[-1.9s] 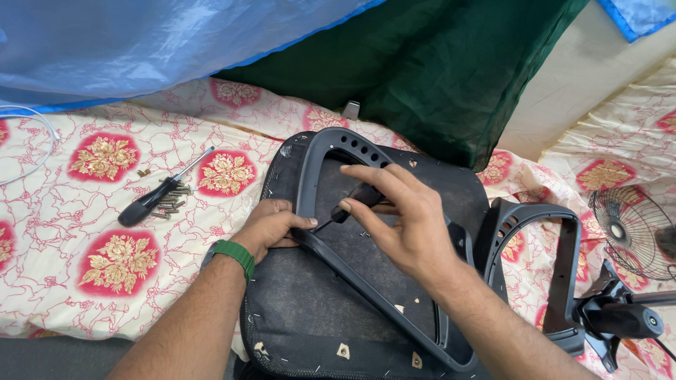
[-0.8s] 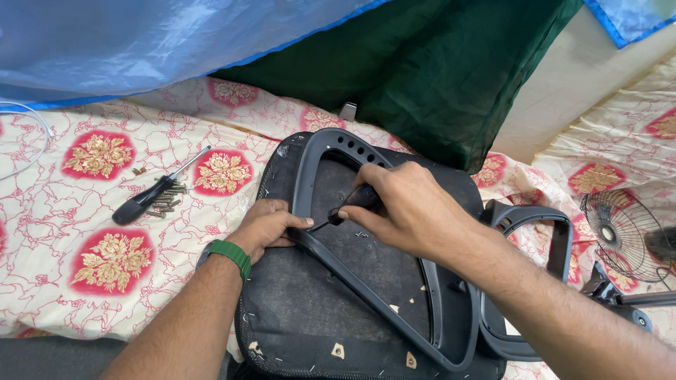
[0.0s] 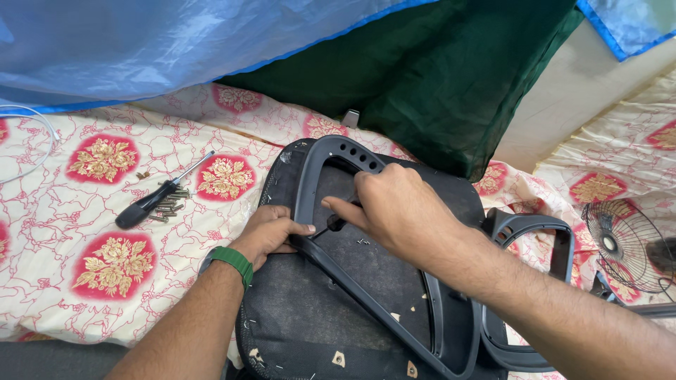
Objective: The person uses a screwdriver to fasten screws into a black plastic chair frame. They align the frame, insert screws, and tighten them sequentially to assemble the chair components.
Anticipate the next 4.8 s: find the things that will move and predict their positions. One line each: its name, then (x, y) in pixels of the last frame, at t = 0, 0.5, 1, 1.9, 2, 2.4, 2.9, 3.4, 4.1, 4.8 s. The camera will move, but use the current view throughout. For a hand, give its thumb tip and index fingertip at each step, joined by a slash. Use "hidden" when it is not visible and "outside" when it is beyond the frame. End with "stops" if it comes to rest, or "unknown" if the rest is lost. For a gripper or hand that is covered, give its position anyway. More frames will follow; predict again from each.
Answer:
black-handled screwdriver with ribbed grip: (337, 222) (335, 220) (333, 221) (334, 221) (336, 220) (343, 213) (350, 218) (332, 227) (343, 225) (343, 227)
black plastic armrest frame with holes: (373, 165) (367, 160) (364, 158) (366, 161) (369, 161) (366, 160) (359, 154) (370, 167) (374, 170) (375, 172)
right hand: (331, 206)/(374, 205) (333, 216)/(358, 200) (335, 217)/(348, 199) (331, 210)/(362, 203) (336, 209)/(357, 188) (348, 225)/(346, 202) (352, 230)/(357, 184) (330, 218)/(355, 208) (346, 240)/(354, 221) (336, 235)/(343, 222)

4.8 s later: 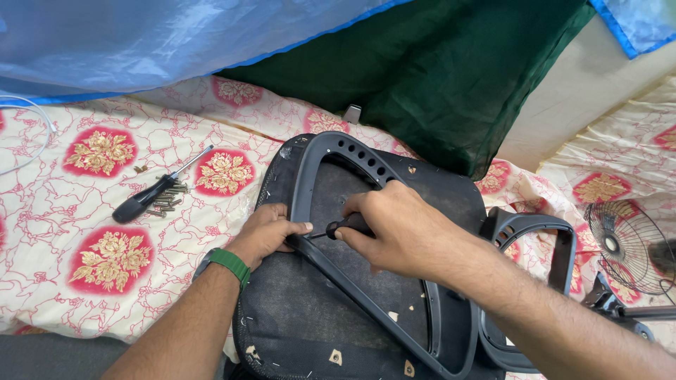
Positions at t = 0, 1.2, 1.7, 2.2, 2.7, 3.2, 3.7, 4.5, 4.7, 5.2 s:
black-handled screwdriver with ribbed grip: (344, 226) hidden (331, 230) (327, 225) (342, 236) (378, 231) (420, 234) (391, 262) (397, 253) (397, 251)
black plastic armrest frame with holes: (378, 169) (382, 170) (381, 172) (384, 175) stops
left hand: (308, 227)/(301, 225) (317, 202)/(293, 234) (318, 204)/(292, 235) (314, 206)/(289, 235) (318, 210)/(293, 236) (313, 216)/(303, 225) (306, 235)/(301, 224) (305, 238)/(297, 230) (305, 237)/(297, 227) (310, 231)/(300, 226)
right hand: (338, 235)/(345, 221) (364, 229)/(362, 230) (354, 231)/(361, 226) (350, 221)/(351, 219) (353, 250)/(371, 241) (385, 237)/(387, 229) (423, 240)/(423, 232) (393, 272)/(399, 261) (399, 262)/(405, 254) (403, 260)/(402, 258)

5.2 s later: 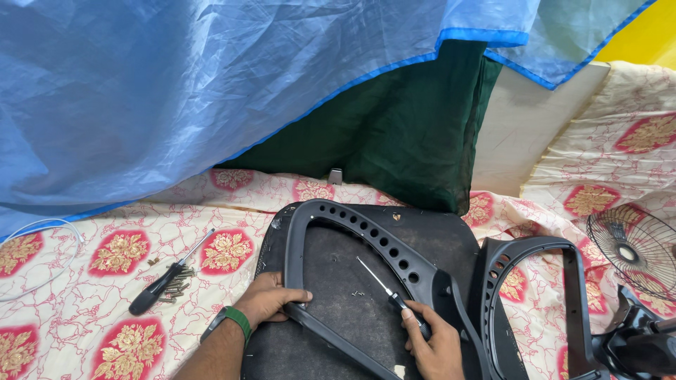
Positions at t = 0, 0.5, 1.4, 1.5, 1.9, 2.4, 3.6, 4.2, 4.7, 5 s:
black-handled screwdriver with ribbed grip: (397, 301) (405, 298) (405, 304) (402, 304) (403, 308) (404, 309) (409, 318) (449, 319) (433, 321) (424, 319)
left hand: (308, 296)/(300, 292) (313, 284)/(301, 293) (317, 281)/(304, 294) (317, 280)/(302, 294) (308, 271)/(301, 298) (305, 274)/(307, 274) (308, 272)/(297, 262) (302, 270)/(292, 261) (297, 265)/(291, 265) (296, 265)/(291, 265)
right hand: (403, 311)/(405, 307) (416, 309)/(411, 314) (403, 316)/(409, 322) (402, 315)/(410, 317) (400, 317)/(409, 324) (402, 320)/(411, 325) (408, 331)/(411, 321) (451, 334)/(464, 317) (448, 330)/(466, 317) (442, 328)/(457, 313)

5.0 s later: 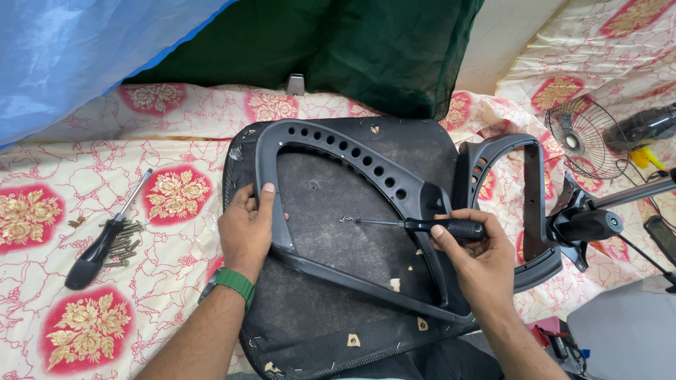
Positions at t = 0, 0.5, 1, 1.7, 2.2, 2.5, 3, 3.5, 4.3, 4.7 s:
black-handled screwdriver with ribbed grip: (420, 225) (415, 223) (426, 217) (437, 224) (438, 222) (438, 224) (436, 225) (435, 225) (469, 227) (499, 226)
small metal screw: hidden hidden (357, 213) (363, 214) (363, 210) (363, 212) (362, 213) (363, 214) (394, 228) (418, 245)
left hand: (269, 187)/(261, 187) (270, 187)/(261, 186) (268, 186)/(258, 184) (328, 202)/(322, 173) (363, 225)/(359, 211) (358, 224)/(355, 218) (354, 224)/(355, 214) (360, 225)/(354, 219) (348, 204)/(343, 196) (408, 273)/(395, 274)
right hand: (440, 231)/(453, 215) (433, 226)/(446, 210) (448, 221)/(463, 204) (470, 228)/(476, 217) (473, 226)/(478, 216) (473, 227)/(477, 215) (472, 227)/(477, 217) (470, 227)/(474, 217) (500, 225)/(513, 211) (536, 212)/(544, 193)

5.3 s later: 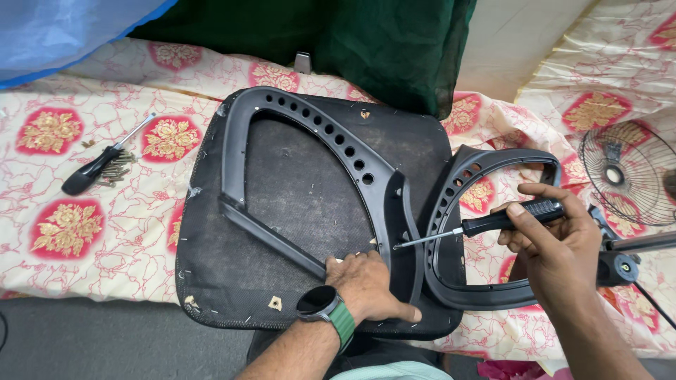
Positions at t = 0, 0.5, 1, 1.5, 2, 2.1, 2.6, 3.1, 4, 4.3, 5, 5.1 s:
black-handled screwdriver with ribbed grip: (480, 225) (485, 218) (478, 220) (476, 231) (469, 247) (467, 247) (461, 250) (459, 248) (461, 256) stops
black plastic armrest frame with holes: (330, 129) (326, 132) (312, 119) (311, 118) (310, 121) stops
small metal screw: (396, 247) (398, 241) (396, 247) (395, 260) (393, 270) (391, 268) (386, 272) (386, 268) (388, 278) stops
left hand: (412, 321)/(370, 282) (409, 338)/(373, 297) (382, 264)/(373, 263) (385, 255)/(375, 261) (382, 255)/(373, 260) (381, 253)/(374, 259) (382, 253)/(374, 262) (383, 252)/(376, 260) (383, 252)/(375, 260) (382, 253)/(374, 259) (381, 265)/(375, 264) (381, 265)/(375, 263)
right hand: (516, 211)/(523, 190) (521, 200)/(527, 182) (511, 204)/(520, 186) (503, 217)/(513, 194) (489, 237)/(503, 213) (487, 240)/(500, 215) (482, 243)/(495, 218) (482, 241)/(493, 218) (480, 249)/(493, 222) stops

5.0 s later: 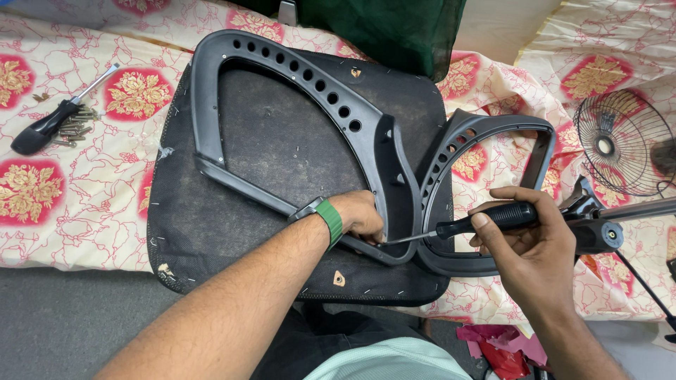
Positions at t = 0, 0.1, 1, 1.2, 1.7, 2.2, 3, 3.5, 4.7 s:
black-handled screwdriver with ribbed grip: (459, 226) (460, 226) (456, 230) (456, 229) (455, 228) (455, 230) (453, 231) (451, 230) (433, 235)
right hand: (479, 218)/(497, 193) (479, 220)/(497, 194) (468, 227)/(488, 200) (469, 227)/(488, 200) (468, 225)/(491, 197) (470, 230)/(484, 200) (462, 234)/(480, 205) (458, 240)/(473, 205) (431, 248)/(442, 221)

